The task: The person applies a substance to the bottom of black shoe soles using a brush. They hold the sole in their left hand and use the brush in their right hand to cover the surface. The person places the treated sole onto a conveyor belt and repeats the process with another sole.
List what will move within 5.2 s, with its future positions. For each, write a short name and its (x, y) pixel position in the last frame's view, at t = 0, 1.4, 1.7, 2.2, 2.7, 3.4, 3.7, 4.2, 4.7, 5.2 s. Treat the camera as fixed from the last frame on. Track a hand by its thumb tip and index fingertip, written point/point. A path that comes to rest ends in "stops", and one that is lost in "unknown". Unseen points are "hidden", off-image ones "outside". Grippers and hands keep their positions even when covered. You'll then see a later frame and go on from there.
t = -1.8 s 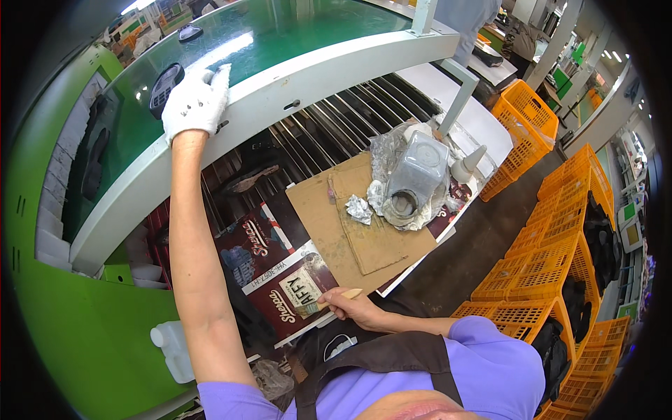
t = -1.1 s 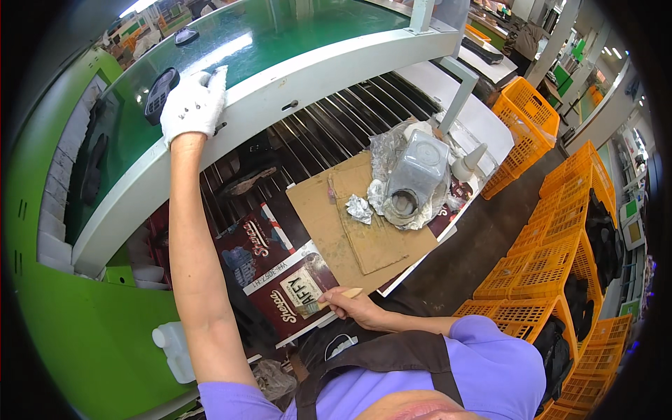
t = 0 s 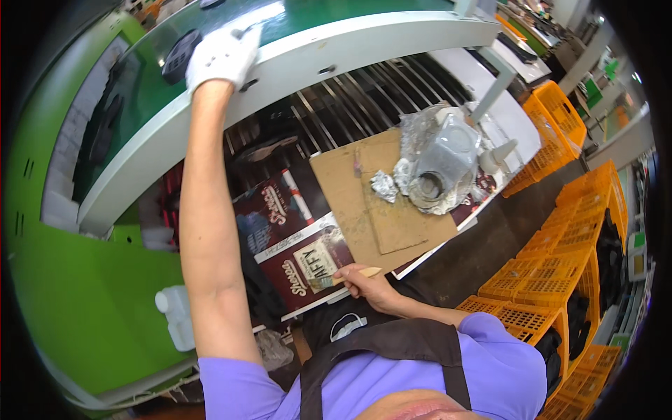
wooden-handled brush: (345, 278) (356, 272) (356, 273) (357, 277) (351, 282) (379, 276) (377, 290) (461, 276) (555, 223) (588, 234)
black shoe sole: (181, 56) hidden (192, 49) (194, 42) (194, 50) (186, 63) (186, 63) hidden hidden hidden
left hand: (258, 29)/(241, 38) (208, 46)/(157, 46) (219, 48)/(169, 45) (204, 47)/(164, 45) (196, 38)/(156, 46) (313, 34)/(284, 26) (320, 37)/(279, 33) (290, 37)/(260, 32) (238, 40)/(220, 36) (241, 42)/(221, 39)
right hand: (344, 271)/(336, 278) (366, 263)/(356, 268) (360, 265)/(351, 270) (358, 271)/(348, 277) (351, 275)/(342, 281) (386, 269)/(372, 272) (381, 285)/(367, 284) (470, 271)/(452, 269) (565, 229)/(558, 221) (595, 238)/(589, 232)

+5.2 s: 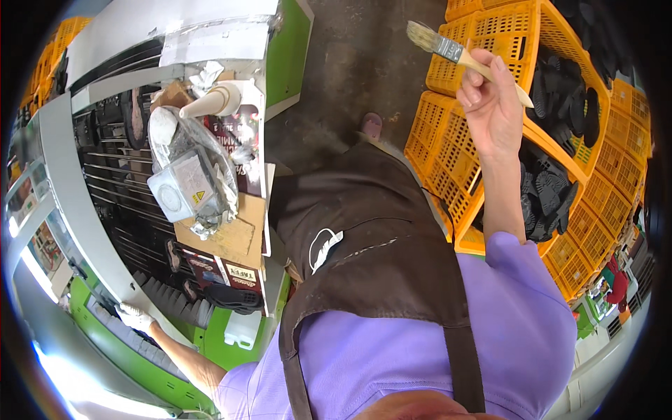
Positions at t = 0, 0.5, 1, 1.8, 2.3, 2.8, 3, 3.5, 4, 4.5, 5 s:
wooden-handled brush: (467, 60) outside hidden hidden hidden hidden outside (373, 98) (270, 253) (233, 288) (198, 277)
black shoe sole: hidden hidden hidden hidden hidden hidden hidden (406, 215) (360, 276) (312, 309) (216, 313)
left hand: (121, 304)/(117, 304) (115, 307)/(115, 310) outside outside outside outside outside (410, 204)/(370, 195) (359, 266)/(351, 263) (311, 304)/(306, 296) (220, 311)/(215, 299)
right hand: (497, 62)/(471, 52) outside unknown

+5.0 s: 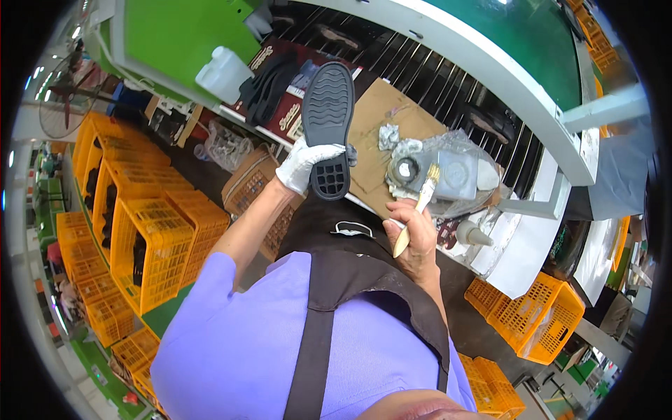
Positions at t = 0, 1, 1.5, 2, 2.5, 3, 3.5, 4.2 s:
wooden-handled brush: (420, 207) (417, 180) (421, 189) (415, 186) (416, 193) (410, 200) (403, 187) (381, 157)
black shoe sole: (329, 130) (309, 146) (307, 146) (322, 152) (351, 132) (351, 114) (357, 113) (353, 120)
left hand: (337, 149)/(347, 144) (305, 128)/(321, 152) (298, 126)/(318, 148) (317, 131)/(331, 157) (344, 135)/(364, 141) (362, 142)/(375, 116) (371, 144)/(388, 121) (370, 154)/(390, 126)
right hand: (385, 223)/(396, 216) (412, 175)/(416, 177) (420, 175)/(420, 182) (411, 177)/(416, 182) (410, 196)/(410, 191) (409, 191)/(409, 195) (399, 193)/(412, 187) (361, 156)/(386, 152)

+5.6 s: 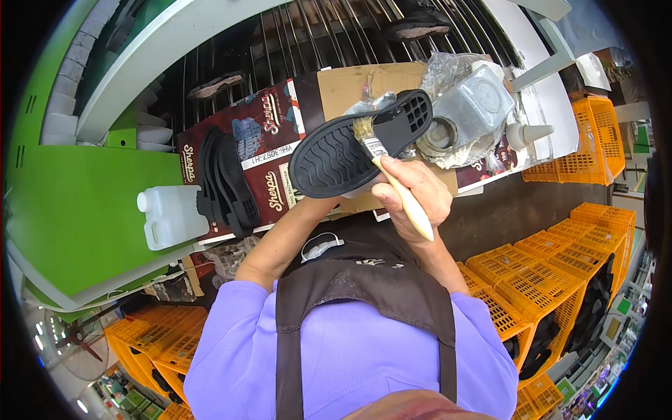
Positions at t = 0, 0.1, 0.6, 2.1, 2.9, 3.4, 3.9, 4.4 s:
wooden-handled brush: (388, 173) (388, 175) (373, 184) (384, 148) (378, 152) (366, 170) (362, 188) (359, 204)
black shoe sole: (360, 145) (361, 146) (367, 149) (367, 185) (353, 178) (334, 169) (327, 156) (327, 158)
left hand: (378, 146)/(381, 113) (378, 147)/(382, 114) (385, 163)/(387, 141) (364, 236)/(385, 212) (343, 200)/(361, 173) (321, 174)/(346, 162) (304, 150)/(332, 149) (304, 146)/(334, 143)
right hand: (370, 190)/(387, 157) (369, 191)/(386, 158) (357, 207)/(368, 169) (376, 157)/(373, 144) (369, 157)/(364, 147) (359, 178)/(353, 166) (353, 198)/(349, 185) (351, 214)/(345, 200)

